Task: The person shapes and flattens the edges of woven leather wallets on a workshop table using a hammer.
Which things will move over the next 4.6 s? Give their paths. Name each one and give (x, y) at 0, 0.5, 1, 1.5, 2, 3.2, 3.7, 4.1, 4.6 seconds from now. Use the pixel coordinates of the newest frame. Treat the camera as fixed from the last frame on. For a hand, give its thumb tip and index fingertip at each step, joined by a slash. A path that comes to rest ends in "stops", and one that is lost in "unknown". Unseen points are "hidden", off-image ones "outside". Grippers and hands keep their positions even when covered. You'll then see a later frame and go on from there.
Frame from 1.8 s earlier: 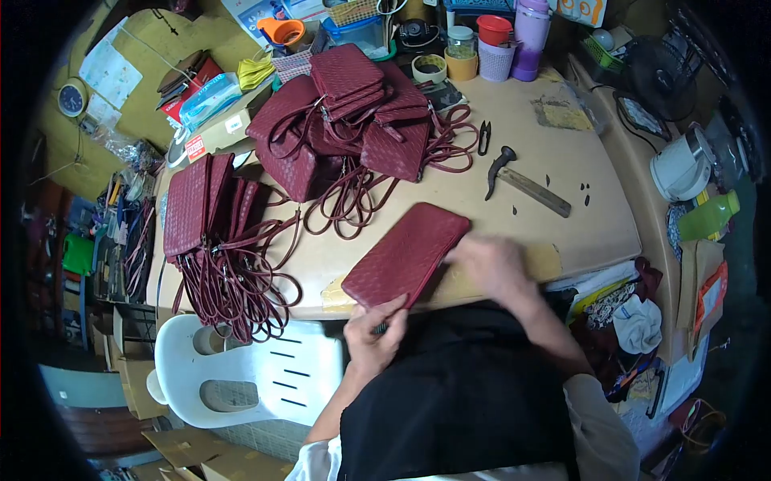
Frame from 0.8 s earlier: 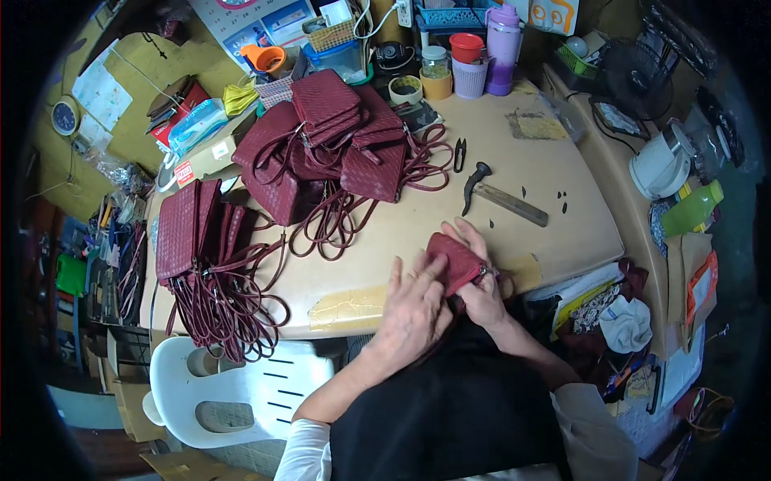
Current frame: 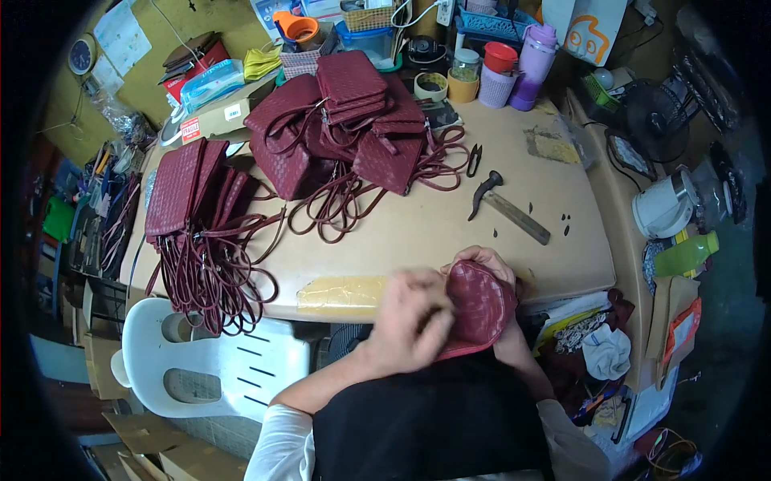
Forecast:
burgundy woven leather wallet: (477, 308) (456, 320) (457, 317) (458, 316) (455, 314) (460, 308) (450, 292) (443, 291) (422, 298)
left hand: (448, 313)/(448, 296) (446, 290)/(447, 283) (454, 288)/(466, 272) (454, 276)/(454, 283) (453, 272)/(448, 283) (449, 272)/(448, 263) (428, 244)/(426, 241) (417, 240)/(415, 251) (377, 226)/(377, 249)
right hand: (461, 270)/(455, 259) (453, 279)/(456, 261) (459, 278)/(459, 265) (458, 272)/(459, 258) (450, 270)/(456, 252) (450, 269)/(457, 250) (444, 261)/(447, 239) (453, 253)/(446, 234) (438, 292)/(442, 269)

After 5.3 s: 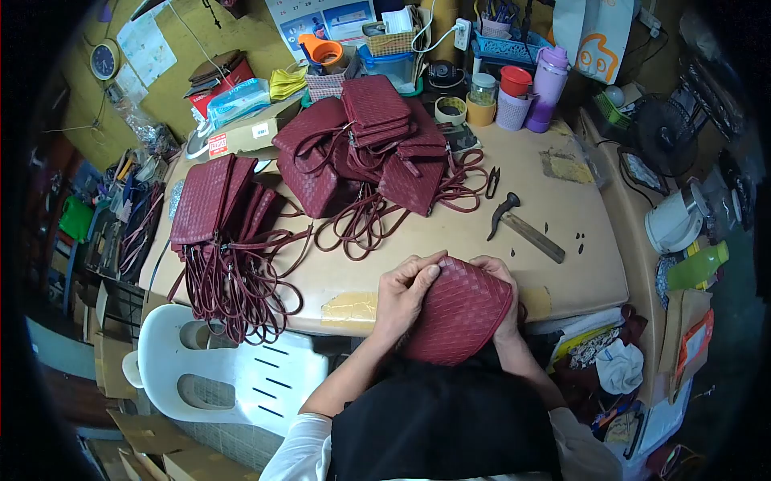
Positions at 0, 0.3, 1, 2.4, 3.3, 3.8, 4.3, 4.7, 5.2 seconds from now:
burgundy woven leather wallet: (459, 310) (470, 315) (450, 300) (441, 259) (439, 277) (439, 279) (439, 293) (439, 294) (426, 303)
wooden-handled hammer: (524, 228) (524, 228) (524, 228) (524, 228) (521, 256) (510, 259) (439, 241) (429, 251) (483, 231)
left hand: (440, 270)/(442, 253) (449, 282)/(446, 286) (422, 256)/(424, 263) (384, 318)/(391, 316) (469, 335)/(479, 293) (463, 339)/(482, 294) (438, 333)/(446, 315) (439, 332)/(444, 315) (412, 270)/(399, 261)
right hand: (474, 278)/(470, 262) (462, 282)/(459, 268) (455, 279)/(452, 256) (508, 247)/(505, 247) (513, 245)/(510, 252) (498, 255)/(508, 252) (419, 243)/(433, 235) (416, 268)/(414, 252) (443, 275)/(443, 251)

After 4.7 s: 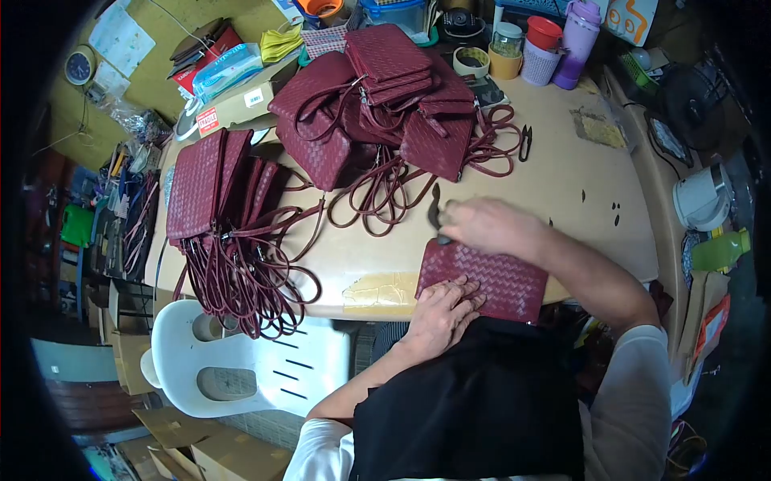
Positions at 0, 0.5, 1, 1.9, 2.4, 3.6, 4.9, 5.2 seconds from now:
burgundy woven leather wallet: (483, 281) (473, 290) (392, 231) (183, 193) stops
burgundy woven leather wallet: (387, 52) (387, 52) (387, 52) (387, 52) (387, 52) (473, 167) (483, 268) (479, 273)
wooden-handled hammer: (463, 224) (520, 200) (520, 200) (520, 200) (521, 198) (533, 202) (523, 199) (523, 199)
left hand: (475, 315)/(482, 297) (443, 245)/(428, 235) (408, 291)/(385, 250) (227, 212)/(209, 190) (291, 239)/(276, 230) (404, 204)/(393, 195) (430, 265)/(417, 253) (412, 261)/(411, 251)
right hand: (449, 244)/(445, 225) (480, 252)/(481, 225) (452, 228)/(444, 214) (455, 267)/(451, 261) (544, 219)/(550, 199) (558, 229)/(582, 197) (523, 254)/(533, 224) (533, 255)/(542, 236)

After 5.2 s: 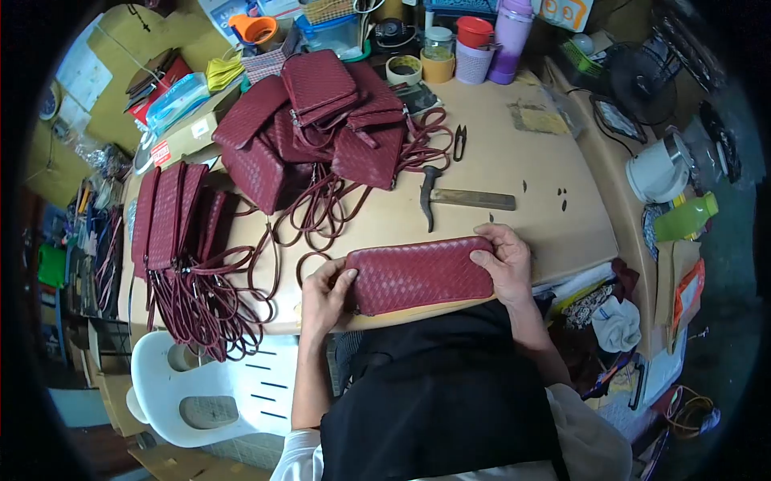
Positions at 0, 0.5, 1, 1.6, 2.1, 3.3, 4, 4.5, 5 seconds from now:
burgundy woven leather wallet: (420, 275) (417, 295) (415, 275) (400, 282) (386, 296) hidden (387, 271) (388, 261) (404, 282)
wooden-handled hammer: (461, 197) (461, 197) (461, 197) (461, 197) (460, 200) (460, 225) (481, 225) (492, 225) (480, 215)
left hand: (352, 271)/(352, 262) (354, 287)/(355, 283) (369, 308)/(364, 302) (347, 308)/(354, 299) (400, 336)/(394, 290) unknown
right hand: (470, 252)/(477, 231) (477, 241)/(485, 258) (458, 250)/(466, 227) (432, 253)/(449, 213) (441, 203)/(445, 183) (441, 222)/(453, 212) (466, 229)/(476, 226) (482, 222)/(485, 216) (473, 212)/(479, 204)

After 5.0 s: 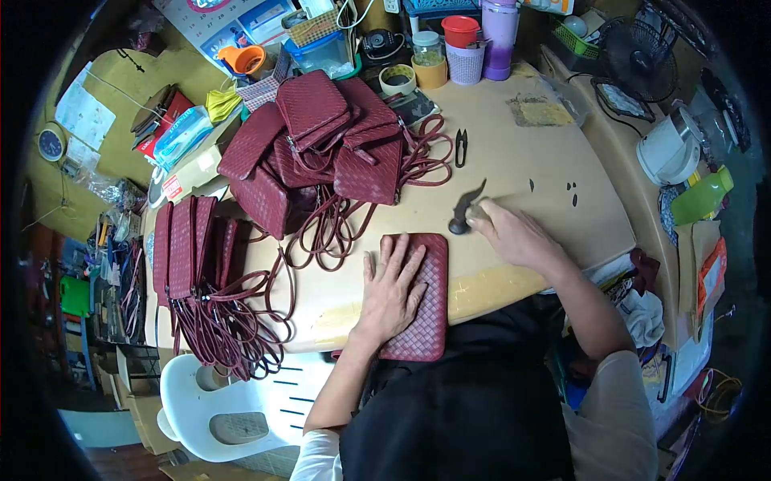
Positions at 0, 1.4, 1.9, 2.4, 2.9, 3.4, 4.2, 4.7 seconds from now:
burgundy woven leather wallet: (412, 297) (398, 262) (396, 261) (415, 278) (417, 282) (418, 281) (418, 282) (404, 278)
wooden-handled hammer: (485, 221) (500, 251) (497, 246) (476, 250) (461, 233) (422, 217) (476, 283) (470, 230)
left hand: (421, 285)/(422, 247) (411, 263)/(398, 230) (432, 293)/(424, 258) (402, 294)/(382, 256) (399, 288)/(385, 253) (400, 289)/(385, 253) (399, 285)/(376, 249) (402, 343)/(401, 330)
right hand: (476, 220)/(483, 211) (491, 242)/(503, 241) (474, 262)/(483, 255) (463, 264)/(477, 252) (451, 240)/(462, 231) (412, 226)/(424, 222) (474, 280)/(483, 268) (414, 325)/(416, 268)

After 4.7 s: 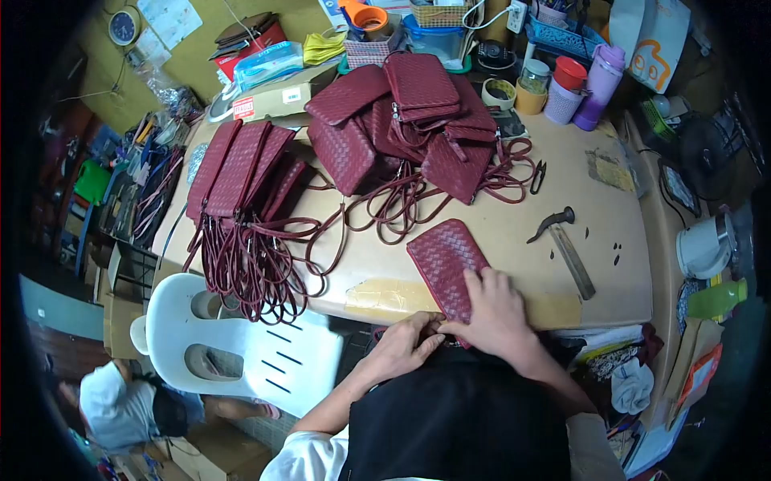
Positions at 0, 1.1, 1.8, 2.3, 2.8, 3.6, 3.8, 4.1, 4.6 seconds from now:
burgundy woven leather wallet: (454, 274) (422, 244) (233, 163) stops
burgundy woven leather wallet: (422, 82) (422, 82) (422, 82) (422, 82) (422, 82) (420, 83) (504, 176) (492, 269) (491, 293)
left hand: (439, 334)/(439, 322) (379, 279)/(378, 252) (407, 193)/(380, 150) (413, 167)/(382, 122) (423, 131)/(412, 100) (420, 119)/(419, 113) (449, 216)/(454, 207) (432, 310)/(434, 279) (445, 319)/(435, 303)
right hand: (452, 321)/(474, 269) (457, 297)/(449, 280) (547, 219)/(552, 190) (550, 217)/(556, 192) (550, 216)/(555, 193) (555, 211)/(563, 194) (566, 231)/(545, 221) (524, 261)/(522, 233) (534, 272)/(539, 244)

